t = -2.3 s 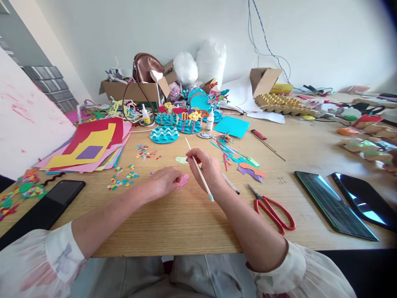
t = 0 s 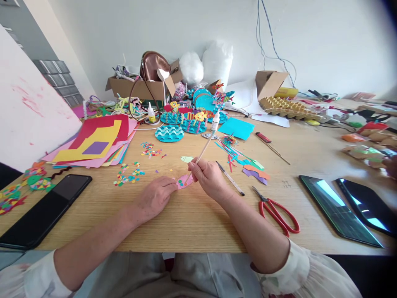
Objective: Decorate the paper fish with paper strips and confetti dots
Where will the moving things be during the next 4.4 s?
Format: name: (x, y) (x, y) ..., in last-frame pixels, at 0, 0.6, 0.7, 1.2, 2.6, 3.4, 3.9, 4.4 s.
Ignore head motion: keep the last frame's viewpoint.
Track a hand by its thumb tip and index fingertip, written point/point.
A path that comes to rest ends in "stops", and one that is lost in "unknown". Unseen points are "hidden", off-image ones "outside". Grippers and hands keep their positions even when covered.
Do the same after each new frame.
thin wooden stick: (200, 156) (197, 157) (197, 157) (200, 155) (201, 154) (213, 149) stops
left hand: (170, 189)/(179, 191) (172, 189)/(180, 190) (171, 189)/(181, 189) (175, 185)/(186, 187) (171, 184)/(184, 189) (166, 168)/(169, 171) stops
right hand: (190, 163)/(191, 174) (186, 166)/(187, 176) (187, 166)/(188, 176) (187, 165)/(191, 176) (190, 162)/(193, 174) (199, 154)/(199, 166) stops

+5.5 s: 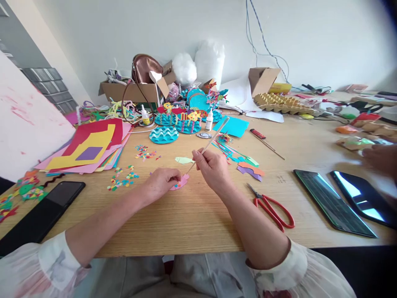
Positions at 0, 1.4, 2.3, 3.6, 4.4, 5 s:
thin wooden stick: (207, 146) (208, 146) (201, 150) (192, 154) stops
left hand: (178, 181)/(180, 185) (183, 179)/(180, 184) (172, 178)/(175, 182) (172, 189)/(180, 185) stops
right hand: (193, 152)/(195, 165) (195, 150)/(197, 164) (188, 157)/(190, 169) (180, 163)/(181, 172) stops

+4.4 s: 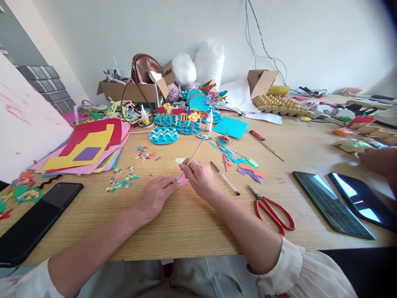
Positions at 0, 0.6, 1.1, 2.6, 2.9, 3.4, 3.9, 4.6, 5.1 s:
thin wooden stick: (192, 156) (192, 157) (192, 157) (192, 155) (195, 156) (196, 154) (198, 155) (209, 164) (207, 165)
left hand: (174, 191)/(180, 186) (173, 189)/(180, 186) (173, 190)/(180, 187) (172, 191)/(180, 187) (173, 190)/(181, 187) (173, 190)/(180, 186) (170, 188)/(180, 187) (136, 157)/(138, 159) (130, 170)/(133, 169)
right hand: (181, 165)/(182, 173) (181, 165)/(181, 172) (181, 166)/(181, 173) (181, 165)/(181, 173) (181, 165)/(181, 172) (184, 163)/(184, 170) (186, 162)/(187, 170) (193, 156)/(187, 155) (192, 156)/(186, 154)

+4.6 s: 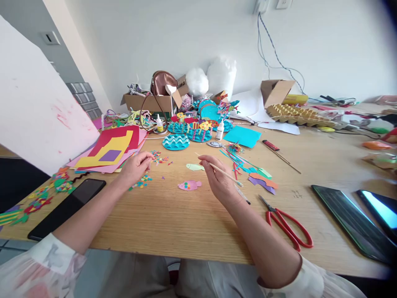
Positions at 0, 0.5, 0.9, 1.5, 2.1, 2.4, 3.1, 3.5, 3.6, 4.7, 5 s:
left hand: (152, 160)/(154, 162) (146, 171)/(148, 171) (144, 173)/(147, 176) (144, 172)/(146, 174) (132, 169)/(137, 169) (130, 183)/(133, 184) (128, 183)/(127, 185) (130, 184)/(133, 186) (130, 184)/(132, 186) (132, 177)/(134, 177) (133, 177)/(134, 176)

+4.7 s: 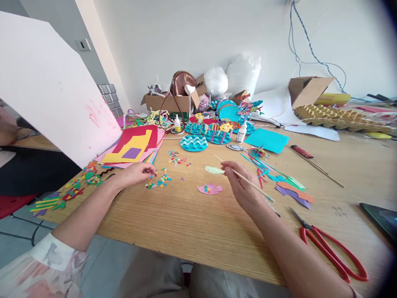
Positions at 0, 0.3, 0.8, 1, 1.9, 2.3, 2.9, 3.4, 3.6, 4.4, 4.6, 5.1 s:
thin wooden stick: (244, 179) (244, 178) (244, 178) (244, 179) (242, 179) (242, 179) (231, 188) (230, 189) (229, 188) (230, 186) stops
red confetti dot: (152, 175) (154, 174) (154, 173) (153, 173) (154, 172) (154, 172) (196, 175) (215, 174) (216, 173) (217, 173) stops
left hand: (154, 176)/(155, 175) (154, 176)/(155, 175) (156, 176)/(152, 176) (154, 174)/(151, 175) (154, 174)/(151, 174) (156, 172)/(151, 173) (199, 176)/(196, 175) (217, 178)/(215, 177) (219, 177)/(216, 177) (218, 175)/(219, 175) (218, 175)/(221, 174) (218, 174)/(220, 169)
right hand: (227, 168)/(220, 166) (226, 168)/(220, 166) (227, 168)/(220, 166) (227, 168)/(220, 166) (225, 169)/(218, 168) (225, 170)/(218, 168) (216, 177)/(213, 173) (218, 177)/(216, 174) (218, 176)/(215, 175) (218, 176)/(219, 172) (219, 175)/(220, 171) (222, 174)/(221, 171)

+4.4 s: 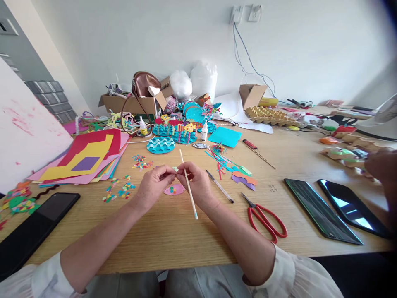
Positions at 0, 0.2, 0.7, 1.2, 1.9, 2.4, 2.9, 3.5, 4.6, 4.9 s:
thin wooden stick: (189, 184) (190, 183) (191, 183) (188, 184) (186, 184) (193, 181) (196, 179) (195, 179) (183, 191) (183, 191)
red confetti dot: (176, 173) (177, 172) (178, 172) (177, 172) (176, 174) (178, 175) (178, 178) (177, 175) (173, 184) (173, 185)
left hand: (177, 175)/(178, 175) (177, 175)/(180, 174) (177, 174)/(180, 169) (175, 173)/(176, 177) (175, 176)/(175, 180) (171, 177)/(173, 178) (172, 179)/(176, 179) (171, 173)/(174, 173) (163, 189)/(169, 191) (163, 190)/(167, 194)
right hand: (177, 176)/(178, 172) (178, 175)/(179, 171) (180, 174)/(179, 171) (180, 174)/(178, 172) (180, 176)/(177, 174) (179, 174)/(180, 173) (178, 176)/(181, 173) (179, 175)/(181, 171) (177, 185)/(173, 184) (177, 185)/(172, 184)

